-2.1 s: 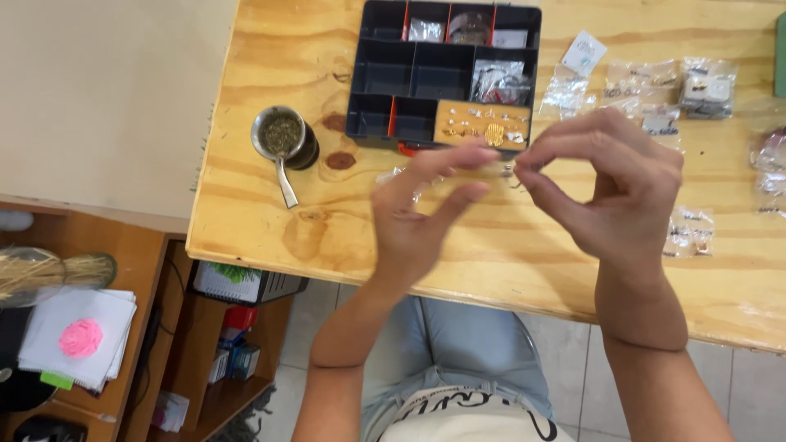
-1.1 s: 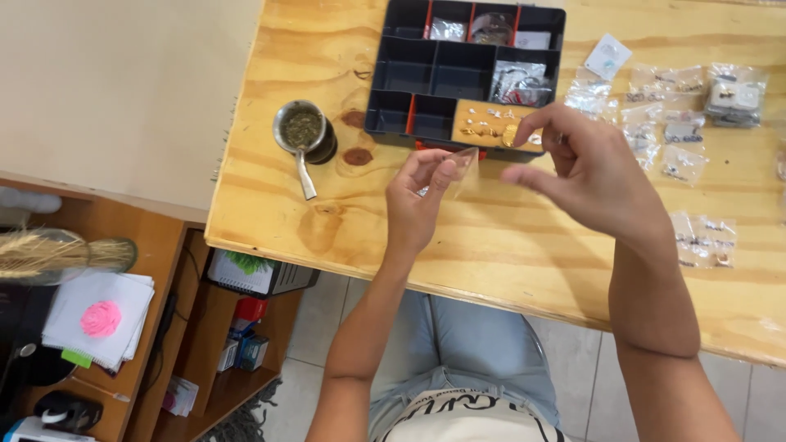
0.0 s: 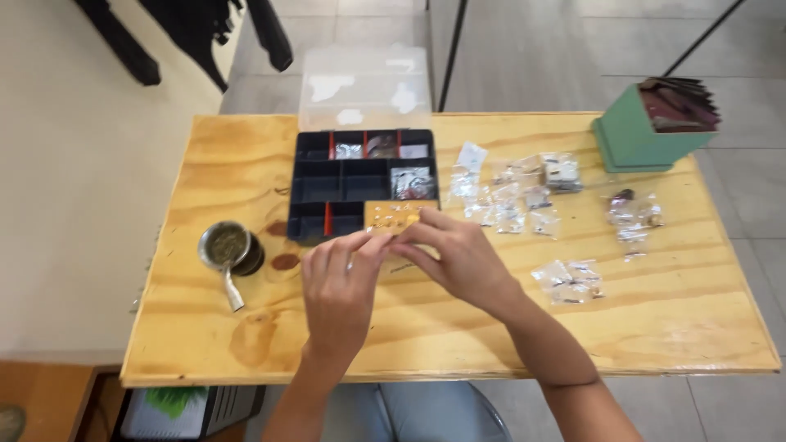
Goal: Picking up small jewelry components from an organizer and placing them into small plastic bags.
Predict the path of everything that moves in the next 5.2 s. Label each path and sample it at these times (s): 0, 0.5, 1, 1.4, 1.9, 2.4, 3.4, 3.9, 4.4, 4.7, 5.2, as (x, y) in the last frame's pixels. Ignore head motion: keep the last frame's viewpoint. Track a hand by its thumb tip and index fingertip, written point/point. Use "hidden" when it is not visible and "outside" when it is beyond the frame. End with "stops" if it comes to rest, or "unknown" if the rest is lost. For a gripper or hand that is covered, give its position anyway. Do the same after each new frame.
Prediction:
small clear plastic bag: (395, 257) (395, 268) (384, 262) (407, 239) (449, 266) (449, 266) (418, 252) (411, 260) (417, 282) (445, 347) (641, 280)
small metal hoop earring: hidden hidden hidden hidden (433, 230) (411, 225) hidden hidden hidden hidden hidden
left hand: (389, 246)/(390, 235) (385, 246)/(375, 243) (373, 253)/(372, 242) (386, 236)/(385, 234) (445, 263)/(428, 258) (442, 263)/(427, 265) (399, 254)/(399, 246) (378, 256)/(379, 243) (408, 281)/(405, 275) (437, 344)/(437, 344) (409, 376)/(403, 375)
right hand: (395, 248)/(400, 247) (392, 254)/(400, 252) (389, 266)/(399, 252) (428, 238)/(413, 219) (458, 215)/(429, 220) (436, 215)/(414, 215) (426, 271)/(409, 227) (423, 256)/(411, 256) (422, 284)/(438, 238) (450, 344)/(451, 340) (643, 270)/(648, 267)

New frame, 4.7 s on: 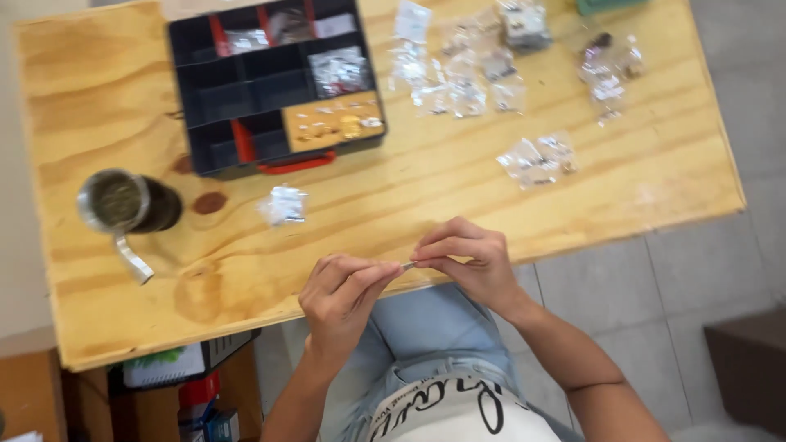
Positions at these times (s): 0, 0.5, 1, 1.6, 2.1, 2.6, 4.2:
small clear plastic bag: (408, 264) (612, 143) (576, 142) stops
small clear plastic bag: hidden hidden hidden hidden (292, 212) (301, 269) hidden
left hand: (397, 266)/(396, 267) (375, 300)/(368, 302) (343, 309)/(337, 307) (321, 331)/(317, 331) (304, 293)/(299, 289) (285, 268)/(286, 256) (277, 278)/(277, 255)
right hand: (413, 261)/(413, 257) (616, 131)/(622, 127) (584, 127)/(594, 113) (296, 216)/(281, 194) (311, 213)/(278, 191) (306, 260)/(280, 234) unknown

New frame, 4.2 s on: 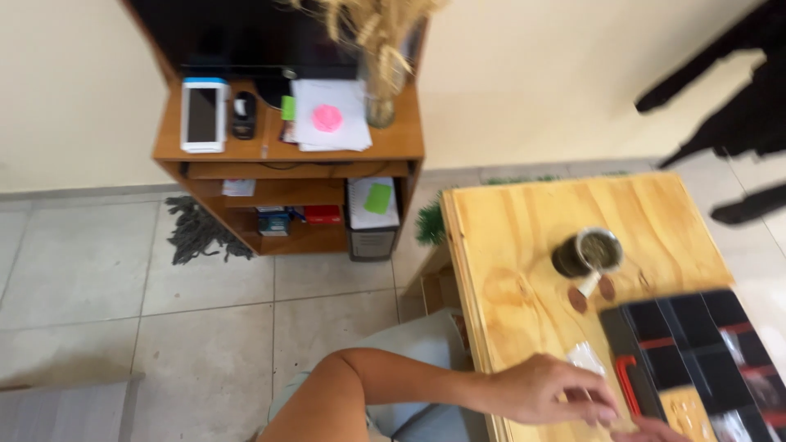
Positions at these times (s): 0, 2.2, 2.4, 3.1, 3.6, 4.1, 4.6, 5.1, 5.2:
left hand: (607, 420)/(615, 414) (571, 418)/(576, 419) (583, 431)/(588, 429) outside outside outside outside outside outside

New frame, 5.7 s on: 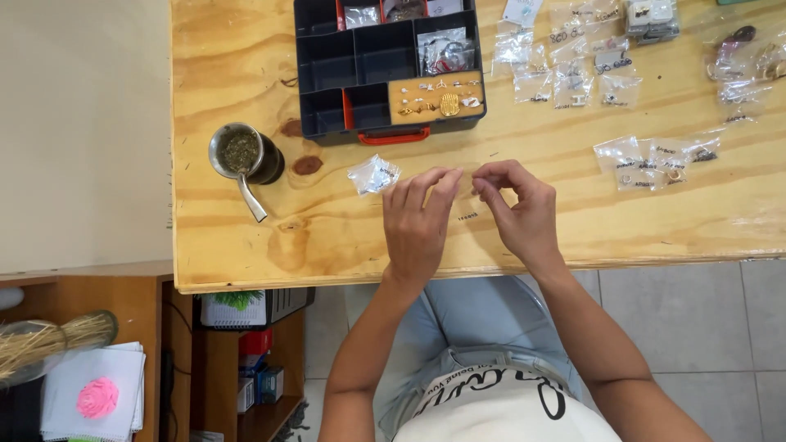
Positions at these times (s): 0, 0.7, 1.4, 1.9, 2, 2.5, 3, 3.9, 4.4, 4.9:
small clear plastic bag: (468, 200) (487, 153) (464, 134) (476, 112) (485, 119) (527, 155) (529, 153) (524, 157) (525, 158) (543, 157)
tiny jewelry stud: hidden hidden hidden hidden (461, 151) (461, 153) (477, 180) (498, 96) outside hidden
left hand: (461, 188)/(463, 170) (458, 164)/(457, 164) (449, 152)/(455, 143) (438, 151)/(449, 136) (435, 154)/(442, 140) (461, 160)/(458, 149) (476, 178)/(468, 176) (511, 2)/outside outside (495, 125)/(496, 126)
right hand: (475, 179)/(477, 174) (489, 148)/(490, 141) (461, 127)/(467, 128) (490, 99)/(488, 98) (520, 96)/(512, 99) (511, 166)/(517, 149) (488, 184)/(494, 165) (526, 157)/(535, 137) (526, 160)/(533, 138) (536, 150)/(537, 143)

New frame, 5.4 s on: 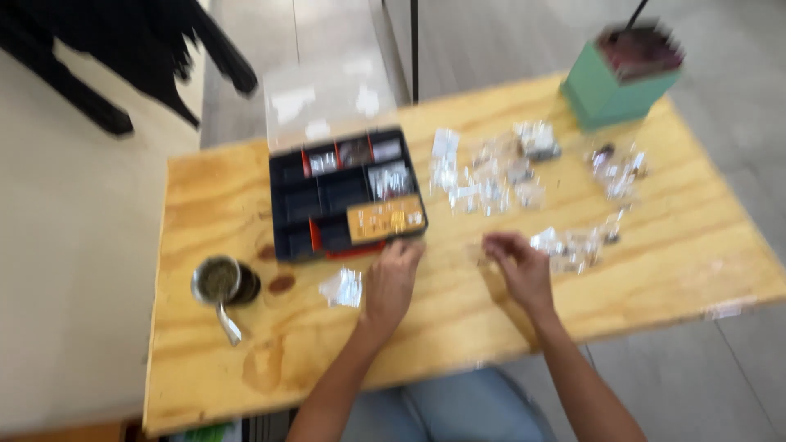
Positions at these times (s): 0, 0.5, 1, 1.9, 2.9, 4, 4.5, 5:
small clear plastic bag: (480, 254) (449, 325) (449, 337) (427, 320) (428, 321) (437, 339) (441, 337) (432, 344)
left hand: (422, 254)/(424, 253) (434, 331)/(438, 314) (434, 341)/(437, 325) (426, 326)/(424, 324) (450, 344)/(429, 328) (427, 335)/(425, 330) (437, 356)/(426, 356) (422, 329)/(415, 325)
right hand: (485, 249)/(485, 239) (449, 316)/(452, 298) (452, 322)/(455, 306) (429, 330)/(432, 317) (437, 332)/(436, 332) (429, 348)/(423, 331) (434, 325)/(425, 315) (436, 335)/(419, 321)

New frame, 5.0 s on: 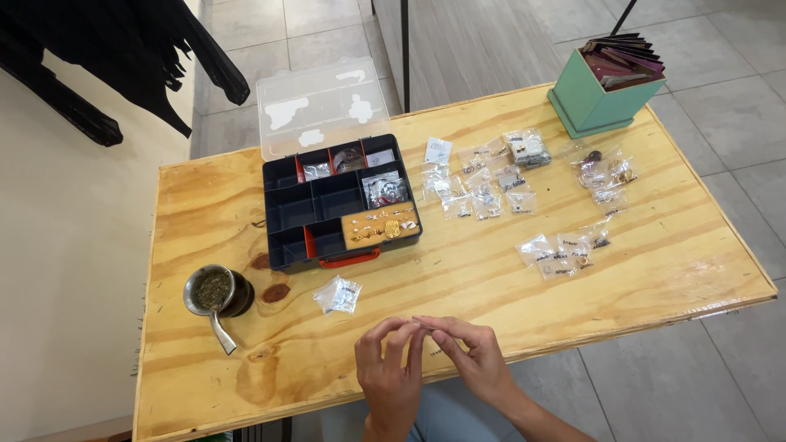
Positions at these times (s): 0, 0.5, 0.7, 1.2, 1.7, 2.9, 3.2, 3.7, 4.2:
small clear plastic bag: (430, 343) (423, 333) (420, 336) (383, 353) (376, 335) (410, 326) (426, 322) (461, 330) (552, 255)
tiny jewelry stud: hidden hidden hidden (420, 263) (411, 277) hidden hidden hidden hidden
left hand: (420, 329)/(413, 324) (417, 336)/(417, 337) (421, 337)/(414, 334) (391, 339)/(389, 337) (389, 318)/(382, 318) (374, 361)/(352, 328) (420, 333)/(415, 328) (433, 338)/(433, 338) (370, 347)/(370, 346)
right hand: (434, 335)/(417, 321) (432, 325)/(432, 320) (426, 336)/(429, 332) (428, 269)/(427, 256) (413, 278)/(414, 269) (425, 315)/(418, 318) (425, 334)/(436, 310) (477, 312)/(478, 311) (538, 249)/(546, 238)

